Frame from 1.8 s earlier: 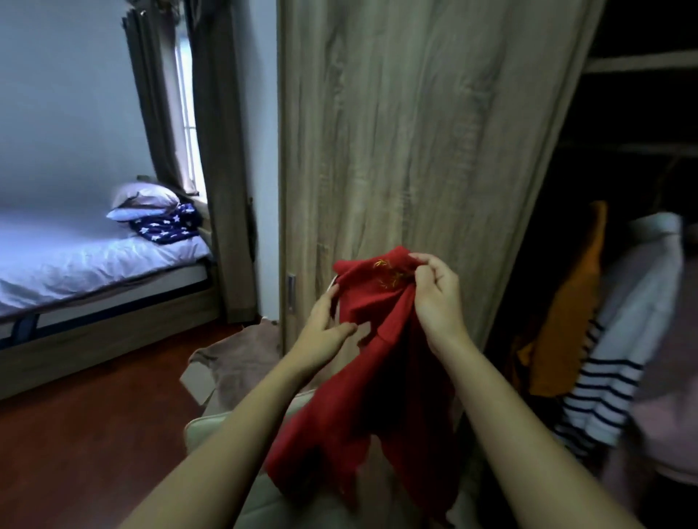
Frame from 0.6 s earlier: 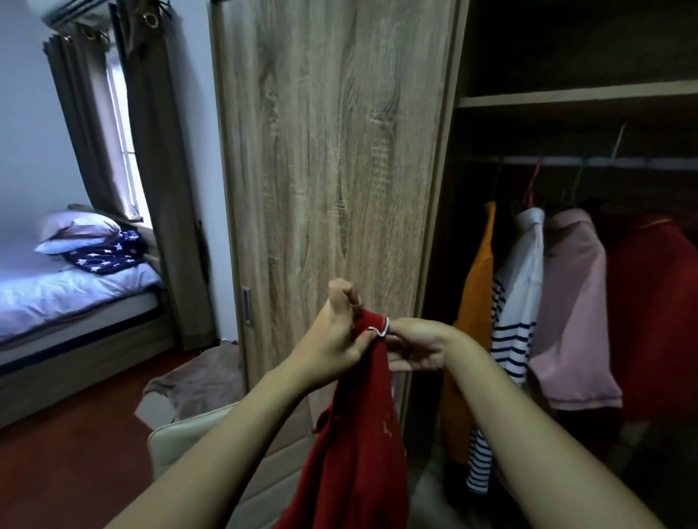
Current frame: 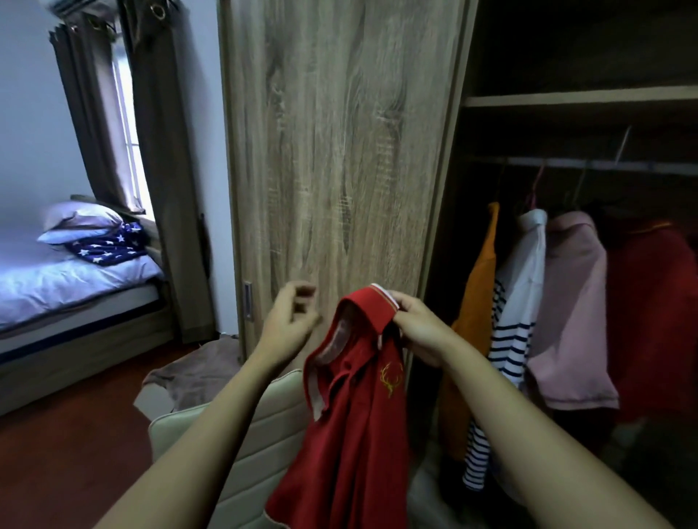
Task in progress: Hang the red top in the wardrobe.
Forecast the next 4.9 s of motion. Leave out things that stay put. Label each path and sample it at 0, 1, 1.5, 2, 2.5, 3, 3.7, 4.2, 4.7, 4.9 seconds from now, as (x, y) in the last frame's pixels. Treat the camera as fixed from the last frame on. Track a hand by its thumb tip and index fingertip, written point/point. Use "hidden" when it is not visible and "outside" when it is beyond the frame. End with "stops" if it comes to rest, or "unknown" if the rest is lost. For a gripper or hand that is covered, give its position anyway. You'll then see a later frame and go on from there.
red polo shirt with white trim: (354, 425) (380, 395) (379, 408) (396, 399) (445, 402) (525, 403) (690, 445) outside outside outside
left hand: (326, 309)/(316, 285) (337, 283)/(336, 273) (335, 301)/(355, 289) (346, 275)/(353, 270) (402, 293)/(409, 269) (457, 259)/(461, 247) (623, 235)/(609, 237) outside outside outside
right hand: (370, 310)/(360, 296) (465, 326)/(431, 299) (433, 354)/(431, 340) (466, 304)/(462, 302) (583, 300)/(555, 287) (654, 310)/(648, 279) outside outside outside outside

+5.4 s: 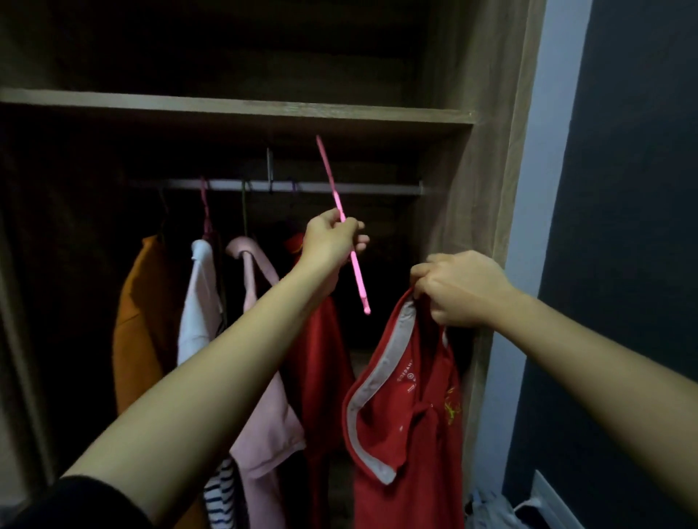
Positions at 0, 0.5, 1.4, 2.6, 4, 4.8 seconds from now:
red polo shirt with white trim: (412, 431) (365, 502) outside outside outside outside
pink plastic hanger: (345, 227) (220, 313) outside outside outside outside
left hand: (351, 226)/(360, 220) (174, 317)/(193, 314) outside outside outside outside
right hand: (425, 298)/(416, 289) (381, 350)/(377, 337) (267, 430)/(264, 381) (45, 489)/(177, 462) (34, 470)/(107, 449) (145, 411)/(184, 378)

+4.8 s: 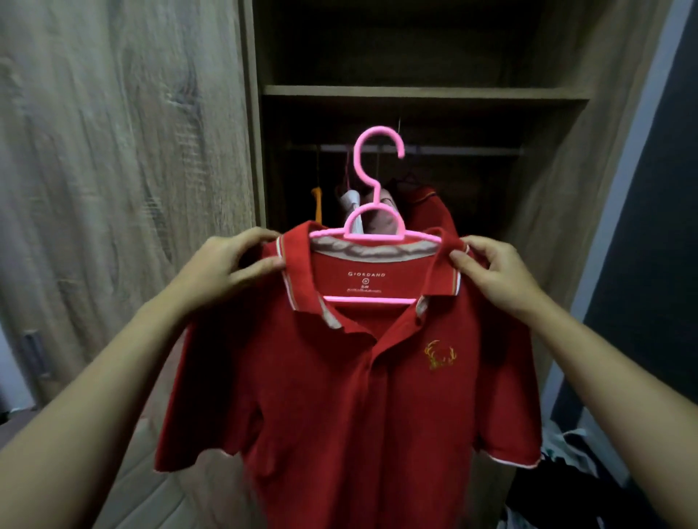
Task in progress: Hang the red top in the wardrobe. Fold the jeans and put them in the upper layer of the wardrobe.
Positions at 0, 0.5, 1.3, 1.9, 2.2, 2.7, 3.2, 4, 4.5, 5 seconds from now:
red polo shirt with white trim: (360, 393) (364, 380) (465, 351) (509, 294) (493, 274) (482, 268) (485, 288) (485, 288) hidden hidden
pink plastic hanger: (374, 235) (373, 225) (488, 189) (485, 188) (474, 175) (456, 175) (474, 142) hidden hidden hidden
left hand: (288, 254)/(285, 251) (284, 264)/(263, 272) (442, 216)/(424, 226) (451, 222)/(426, 199) (444, 225)/(423, 199) (449, 223)/(427, 195) (442, 195)/(425, 175) (265, 409)/(240, 378) outside outside
right hand: (444, 252)/(437, 249) (437, 242)/(448, 222) (455, 207)/(458, 223) (481, 205)/(477, 211) (479, 187)/(480, 183) (463, 187)/(461, 182) (451, 147)/(448, 149) (279, 356)/(275, 344) outside outside

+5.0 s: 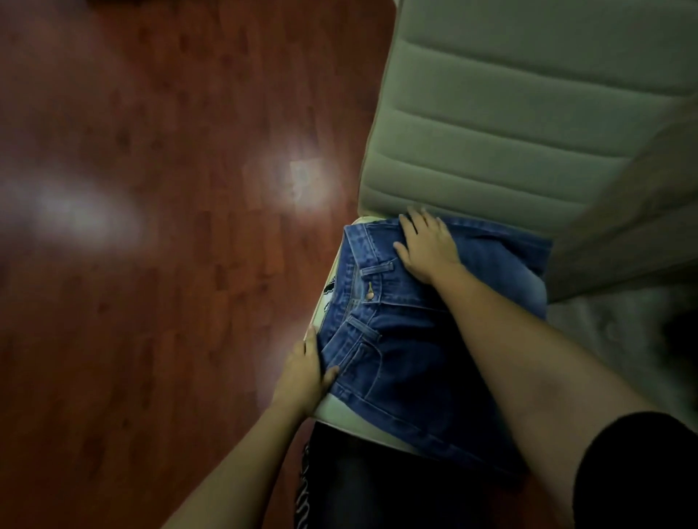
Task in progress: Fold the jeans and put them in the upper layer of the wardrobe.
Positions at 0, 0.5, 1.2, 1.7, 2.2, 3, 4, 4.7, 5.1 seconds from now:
blue jeans: (420, 338) (417, 333) outside hidden hidden hidden hidden hidden hidden
left hand: (339, 364)/(309, 322) (339, 363)/(330, 341) unknown
right hand: (396, 240)/(404, 211) (391, 226)/(407, 222) unknown

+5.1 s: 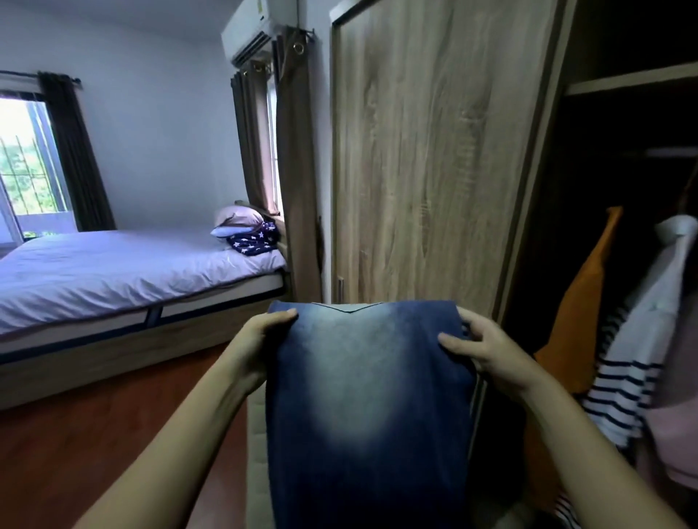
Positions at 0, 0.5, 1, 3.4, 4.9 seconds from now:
blue jeans: (369, 409) (372, 420) (350, 392) (336, 452) (336, 418)
left hand: (303, 318)/(311, 329) (287, 275)/(293, 293) (297, 278)/(279, 241) (263, 335)/(254, 316) (296, 321)/(270, 303)
right hand: (440, 327)/(427, 315) (471, 326)/(463, 295) (458, 276)/(454, 240) (426, 387)/(405, 350) (417, 325)/(472, 280)

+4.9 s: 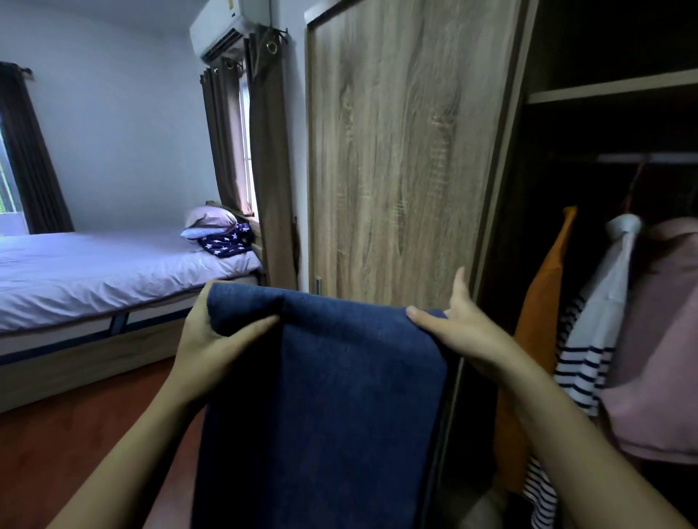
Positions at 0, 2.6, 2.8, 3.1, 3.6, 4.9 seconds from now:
blue jeans: (322, 409) hidden (337, 343) (341, 344) (333, 326) outside

